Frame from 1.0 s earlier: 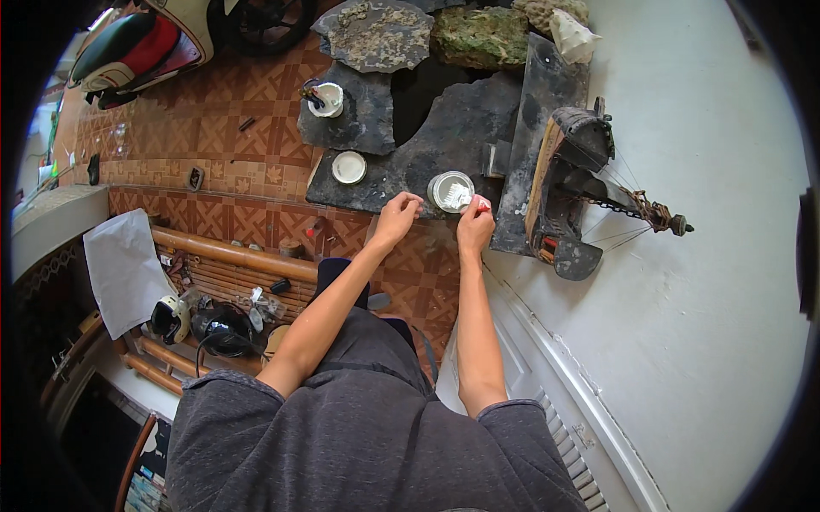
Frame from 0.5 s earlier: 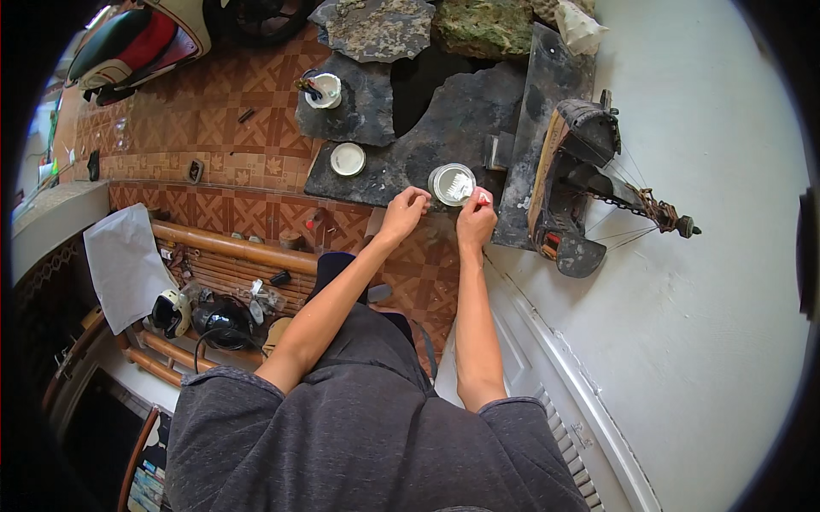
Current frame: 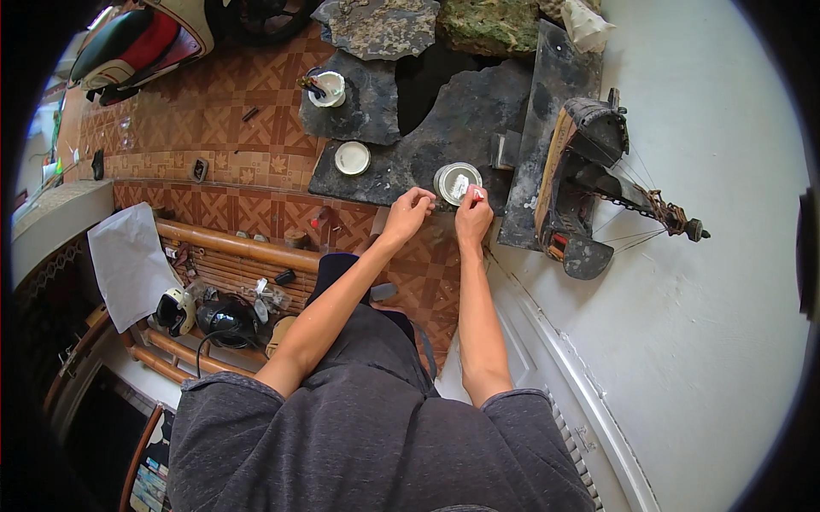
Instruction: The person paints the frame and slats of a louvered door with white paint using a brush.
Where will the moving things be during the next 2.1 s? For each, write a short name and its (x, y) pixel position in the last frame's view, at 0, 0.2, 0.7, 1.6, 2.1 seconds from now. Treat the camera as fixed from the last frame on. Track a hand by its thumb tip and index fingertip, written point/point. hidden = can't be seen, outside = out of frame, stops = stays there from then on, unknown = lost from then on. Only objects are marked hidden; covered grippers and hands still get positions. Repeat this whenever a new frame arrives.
left hand: (427, 197)/(433, 198) (424, 197)/(431, 198) (420, 196)/(427, 198) (409, 199)/(419, 199) (406, 185)/(413, 184)
right hand: (472, 187)/(472, 187) (471, 188)/(471, 189) (475, 192)/(475, 191) (485, 223)/(476, 224) (490, 227)/(481, 230)

